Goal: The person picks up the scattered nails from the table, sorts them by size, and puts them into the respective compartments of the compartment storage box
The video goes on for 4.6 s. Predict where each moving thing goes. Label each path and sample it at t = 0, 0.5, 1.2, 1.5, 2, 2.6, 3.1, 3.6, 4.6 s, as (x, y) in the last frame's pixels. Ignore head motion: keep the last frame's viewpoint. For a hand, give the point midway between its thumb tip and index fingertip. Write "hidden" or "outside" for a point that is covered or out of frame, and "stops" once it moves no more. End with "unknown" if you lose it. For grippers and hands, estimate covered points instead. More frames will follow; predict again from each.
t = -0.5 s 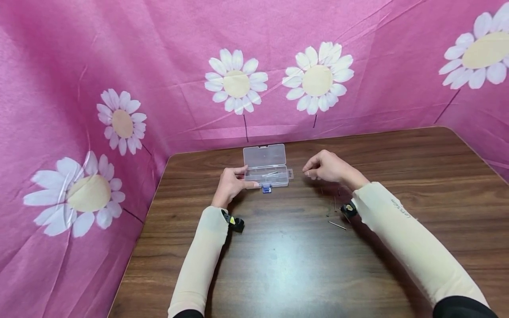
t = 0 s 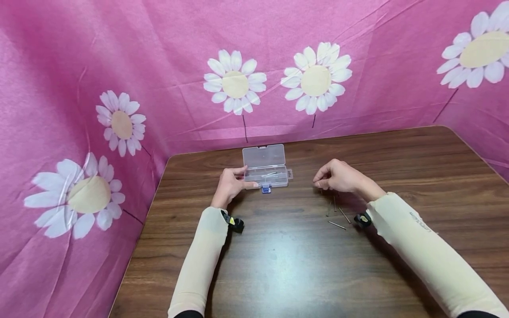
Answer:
long silver nail: (344, 216) (344, 216) (343, 214) (341, 214) (335, 199) (315, 186) (301, 179) (287, 173) (271, 172)
right hand: (322, 186) (338, 199) (354, 220) (355, 219) (347, 204) (330, 190) (316, 181) (301, 174) (282, 168)

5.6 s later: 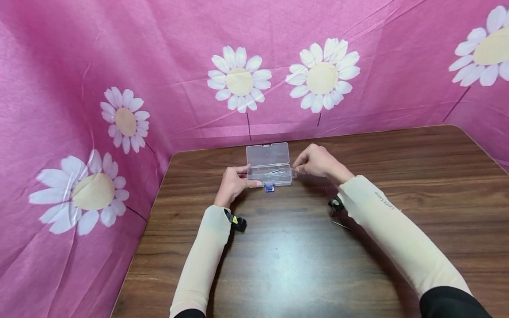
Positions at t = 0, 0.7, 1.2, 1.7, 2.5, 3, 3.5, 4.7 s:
long silver nail: (339, 204) (339, 204) (339, 205) (339, 205) (332, 193) (323, 185) (313, 179) (283, 168)
right hand: (301, 170) (326, 188) (341, 202) (348, 213) (350, 198) (341, 187) (329, 181) (298, 170)

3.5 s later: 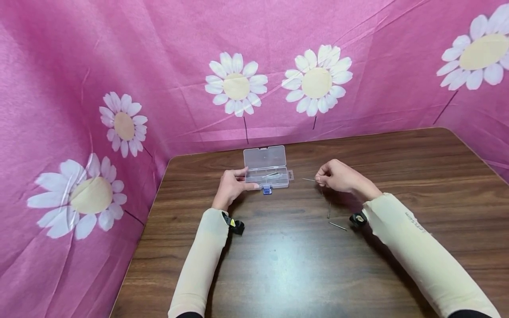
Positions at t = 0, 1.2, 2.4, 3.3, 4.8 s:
long silver nail: (309, 180) (280, 170) (273, 173) hidden hidden
right hand: (325, 182) (294, 172) (288, 169) (316, 183) (347, 211)

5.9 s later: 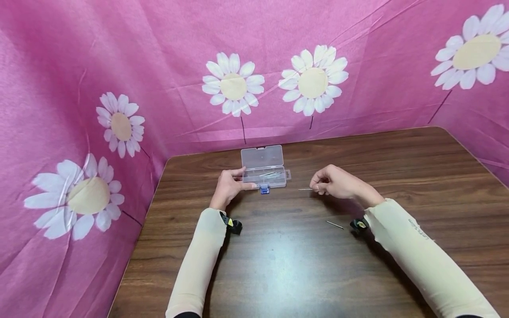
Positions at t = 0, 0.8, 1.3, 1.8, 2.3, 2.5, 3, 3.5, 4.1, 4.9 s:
long silver nail: (305, 189) (281, 178) (273, 175) (270, 175) hidden hidden hidden hidden hidden hidden
long silver nail: (335, 224) (335, 224) (335, 224) (335, 224) (335, 224) (335, 224) (335, 224) (335, 224) (333, 221) (313, 193)
right hand: (321, 190) (296, 178) (285, 175) (284, 175) (295, 177) (300, 181) (321, 197) (344, 220) (351, 225) (329, 197)

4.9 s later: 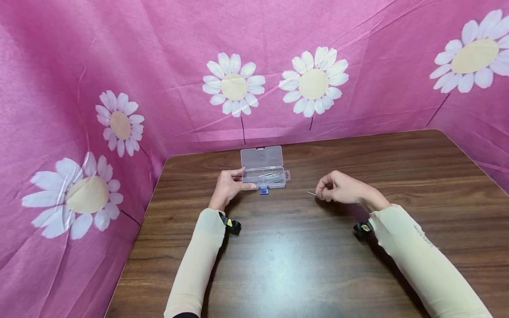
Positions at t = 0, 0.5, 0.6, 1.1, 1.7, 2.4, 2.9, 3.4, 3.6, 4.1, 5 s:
long silver nail: (313, 193) (296, 185) (292, 184) (279, 178) (269, 176) hidden hidden hidden hidden hidden hidden
small thin nail: (318, 191) (318, 191) (318, 191) (318, 191) (318, 191) (318, 191) (318, 191) (318, 191) (318, 191) (318, 190) (289, 173)
right hand: (328, 198) (310, 187) (306, 186) (292, 180) (283, 178) (295, 173) (311, 182) (323, 191) (323, 193) (325, 192) (298, 176)

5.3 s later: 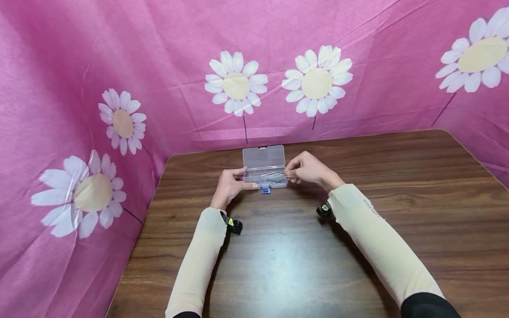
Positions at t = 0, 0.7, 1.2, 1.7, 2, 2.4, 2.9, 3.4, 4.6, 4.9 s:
small thin nail: (284, 172) (261, 174) (262, 175) hidden hidden hidden hidden hidden hidden hidden
small thin nail: hidden (337, 195) hidden hidden hidden hidden hidden (337, 194) (317, 177) (300, 175)
right hand: (291, 176) (267, 176) (269, 174) (289, 177) (301, 180) (316, 183) (333, 189) (343, 196) (324, 180) (308, 176)

